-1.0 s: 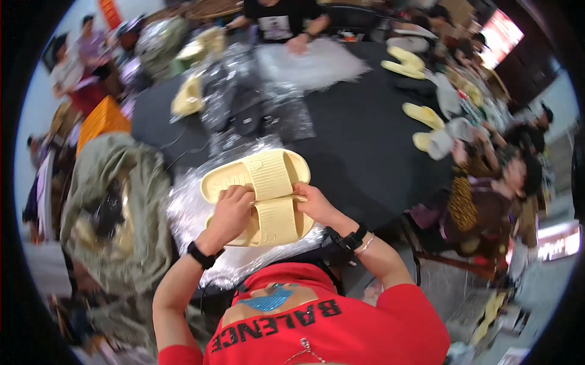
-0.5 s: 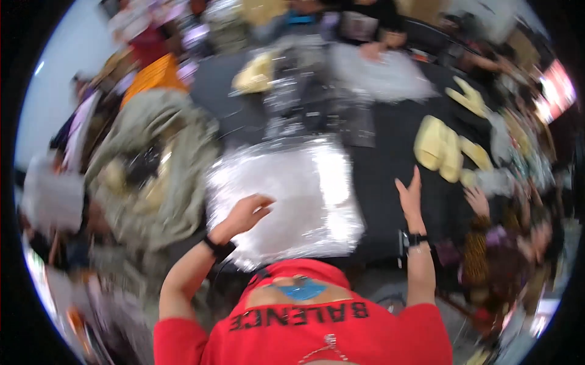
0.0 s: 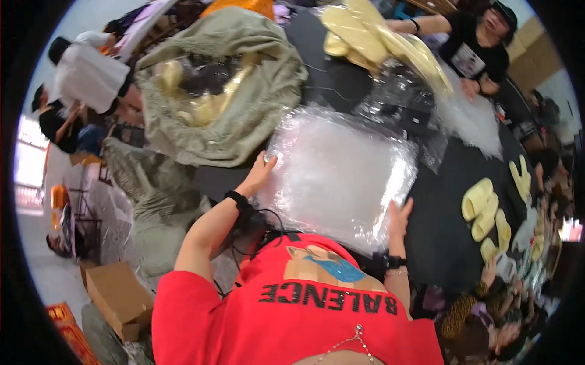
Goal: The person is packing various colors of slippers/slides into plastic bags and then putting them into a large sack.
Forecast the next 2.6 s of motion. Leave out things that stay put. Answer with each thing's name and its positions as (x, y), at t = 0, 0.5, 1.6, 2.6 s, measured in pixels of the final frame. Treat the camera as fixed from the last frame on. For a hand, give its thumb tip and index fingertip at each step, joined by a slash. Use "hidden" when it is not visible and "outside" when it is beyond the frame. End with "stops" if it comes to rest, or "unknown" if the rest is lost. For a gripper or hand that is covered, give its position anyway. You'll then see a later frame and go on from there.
black slides in a clear plastic bag: (391, 93) (391, 93) (406, 100) (338, 174)
left hand: (280, 160)/(267, 152) (304, 158)/(292, 128) (392, 105)/(383, 98) (278, 177)/(283, 180)
right hand: (393, 204)/(412, 202) (385, 212)/(416, 197) (348, 221)/(372, 203) (384, 212)/(394, 203)

